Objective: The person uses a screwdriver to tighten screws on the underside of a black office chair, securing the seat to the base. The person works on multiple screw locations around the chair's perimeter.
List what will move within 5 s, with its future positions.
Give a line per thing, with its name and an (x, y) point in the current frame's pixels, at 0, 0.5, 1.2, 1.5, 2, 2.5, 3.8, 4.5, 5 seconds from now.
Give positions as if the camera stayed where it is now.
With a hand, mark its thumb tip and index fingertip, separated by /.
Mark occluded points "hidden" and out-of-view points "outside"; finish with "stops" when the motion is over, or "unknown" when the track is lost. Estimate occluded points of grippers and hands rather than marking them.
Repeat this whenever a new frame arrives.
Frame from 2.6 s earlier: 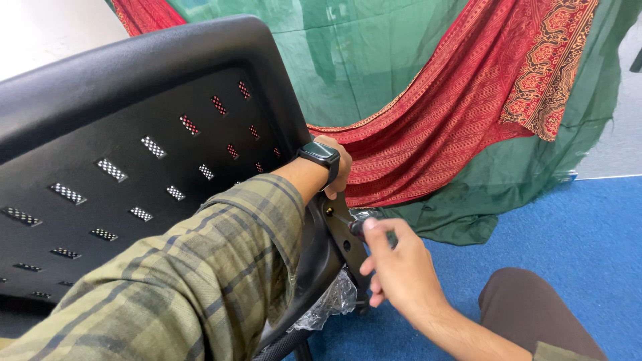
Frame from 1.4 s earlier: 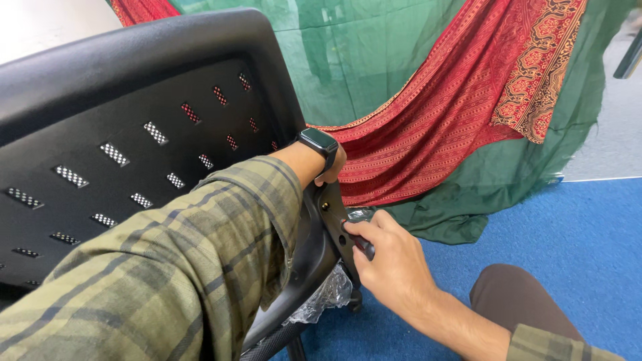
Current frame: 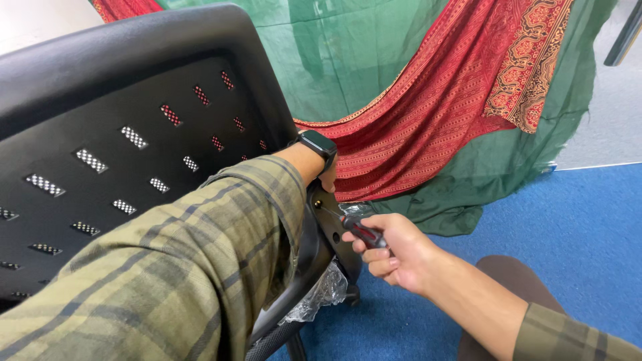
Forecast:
black and red screwdriver: (358, 229) (358, 224) (356, 224) (358, 210) (352, 219) (354, 209) (350, 221) (349, 220) (354, 225)
right hand: (364, 222)/(351, 238) (363, 234)/(368, 229) (361, 238)/(367, 224) (356, 216)/(366, 201) (352, 227)/(360, 217) (367, 203)/(379, 217) (359, 224)/(366, 230) (355, 220)/(373, 232) (363, 230)/(364, 247)

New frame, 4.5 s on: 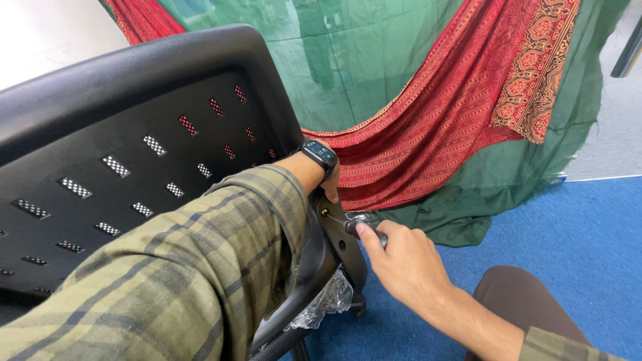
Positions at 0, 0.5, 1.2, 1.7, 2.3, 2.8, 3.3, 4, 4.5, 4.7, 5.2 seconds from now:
black and red screwdriver: (355, 228) (360, 233) (364, 232) (367, 233) (360, 223) (357, 227) (355, 231) (358, 235) (361, 244) stops
right hand: (361, 229)/(379, 241) (369, 238)/(369, 255) (370, 246)/(379, 227) (368, 237)/(368, 241) (369, 235)/(367, 229) (366, 231)/(368, 235) (363, 247)/(363, 234) (363, 249)/(375, 258) (364, 237)/(365, 257) (363, 241)/(371, 257) (359, 247)/(364, 262)

